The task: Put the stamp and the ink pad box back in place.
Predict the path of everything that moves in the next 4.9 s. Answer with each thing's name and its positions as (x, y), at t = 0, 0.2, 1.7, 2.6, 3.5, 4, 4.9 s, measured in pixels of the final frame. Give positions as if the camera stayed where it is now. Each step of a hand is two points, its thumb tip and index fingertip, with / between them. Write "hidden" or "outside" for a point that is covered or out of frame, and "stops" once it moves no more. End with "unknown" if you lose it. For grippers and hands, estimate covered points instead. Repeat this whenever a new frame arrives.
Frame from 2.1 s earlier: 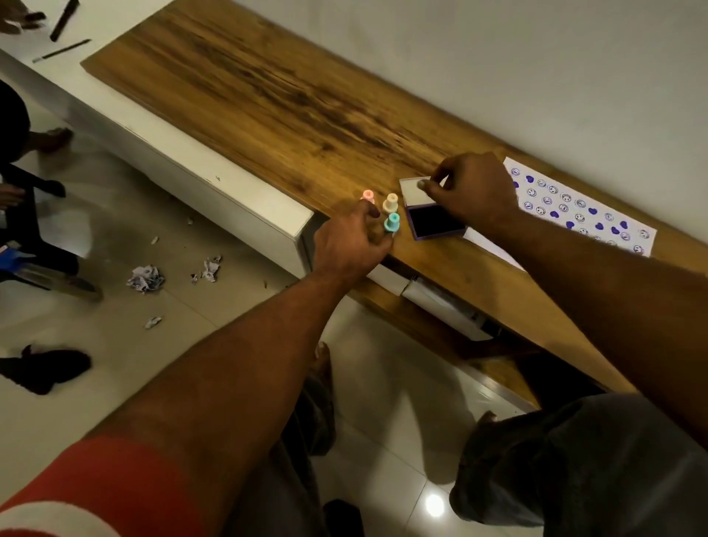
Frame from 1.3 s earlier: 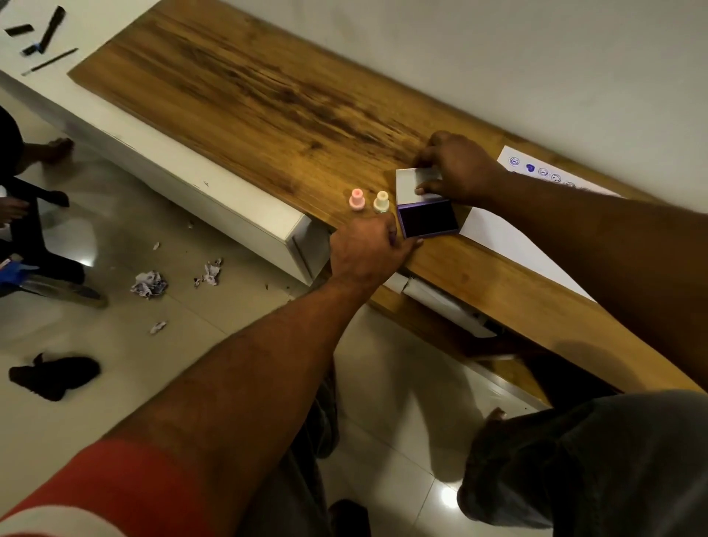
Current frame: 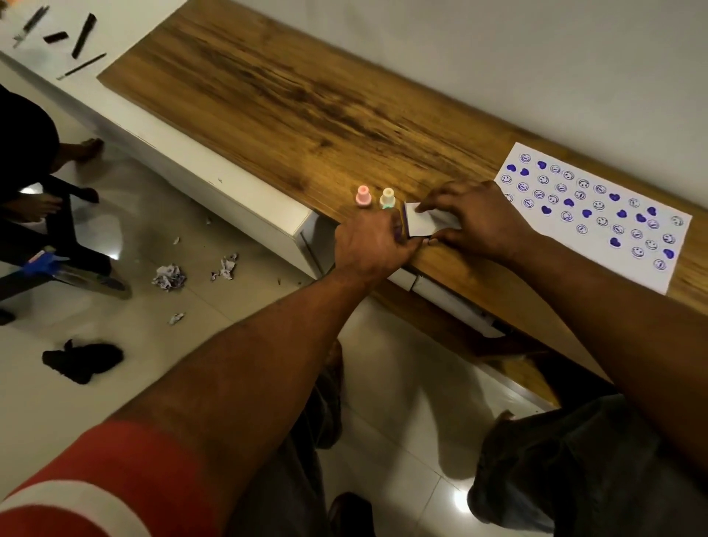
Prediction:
purple ink pad box with white lid: (430, 219) (429, 222) (452, 208) (467, 142) (488, 145) (483, 142) (483, 142)
small cream stamp: (387, 197) (387, 197) (387, 197) (387, 197) (387, 197) (387, 197) (451, 114)
small pink stamp: (363, 196) (363, 196) (363, 196) (363, 196) (363, 196) (363, 196) (376, 182)
left hand: (426, 231)/(397, 236) (429, 229)/(401, 237) (436, 217)/(425, 225) (436, 194)/(424, 214) (444, 205)/(433, 222) (341, 164)/(335, 160) (382, 188)/(367, 174)
right hand: (431, 238)/(419, 207) (428, 237)/(415, 209) (435, 211)/(479, 177) (455, 170)/(484, 118) (478, 173)/(508, 118) (410, 187)/(406, 169) (447, 121)/(458, 116)

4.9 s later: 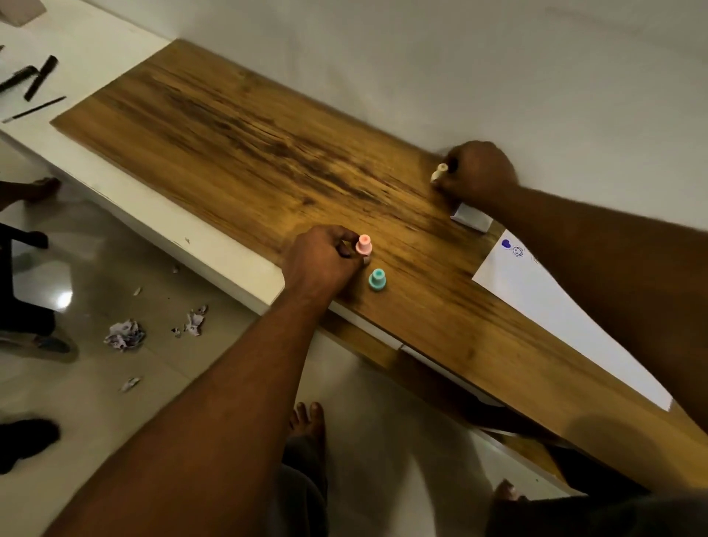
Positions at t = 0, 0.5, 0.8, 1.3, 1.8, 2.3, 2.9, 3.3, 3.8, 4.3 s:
small cream stamp: (439, 174) (456, 172) stops
small teal stamp: (377, 279) (377, 279) (377, 279) (393, 231) (447, 186) stops
small pink stamp: (364, 245) (365, 245) (364, 244) (364, 244) (364, 245) (374, 246) (434, 203) stops
left hand: (370, 252)/(354, 235) (372, 253)/(355, 237) (373, 256)/(355, 239) (372, 253)/(355, 237) (373, 251)/(353, 236) (380, 255)/(366, 238) (393, 258)/(377, 230) (393, 256)/(378, 229) (488, 318)/(476, 261) (487, 324)/(479, 276)
right hand: (436, 182)/(447, 176) (448, 184)/(471, 171) (398, 267)/(404, 237) (389, 235)/(394, 220) (441, 197)/(457, 184) (389, 247)/(392, 215) (430, 201)/(446, 191) (446, 189)/(464, 186) outside (693, 330)/(696, 305)

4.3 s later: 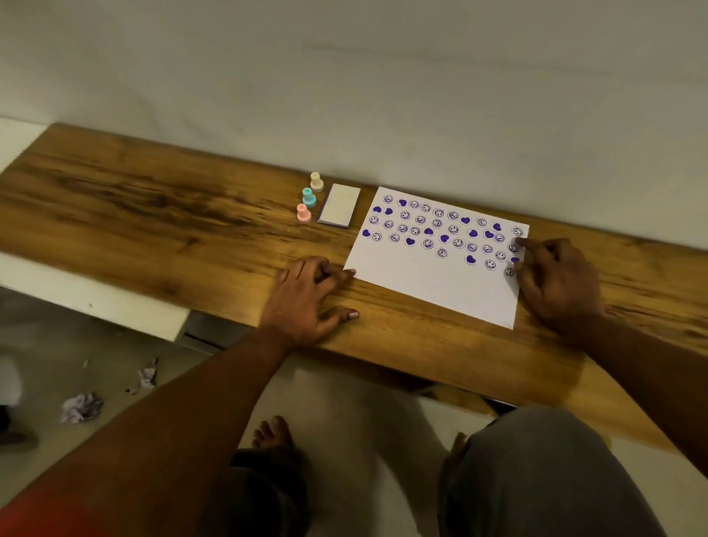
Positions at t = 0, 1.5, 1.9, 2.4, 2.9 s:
left hand: (353, 306)/(347, 267) (356, 311)/(348, 267) (357, 310)/(349, 264) (369, 299)/(349, 246) (397, 135)/(347, 75)
right hand: (522, 263)/(526, 241) (512, 263)/(528, 236) (512, 263)/(535, 238) (502, 256)/(548, 241) (446, 199)/(537, 105)

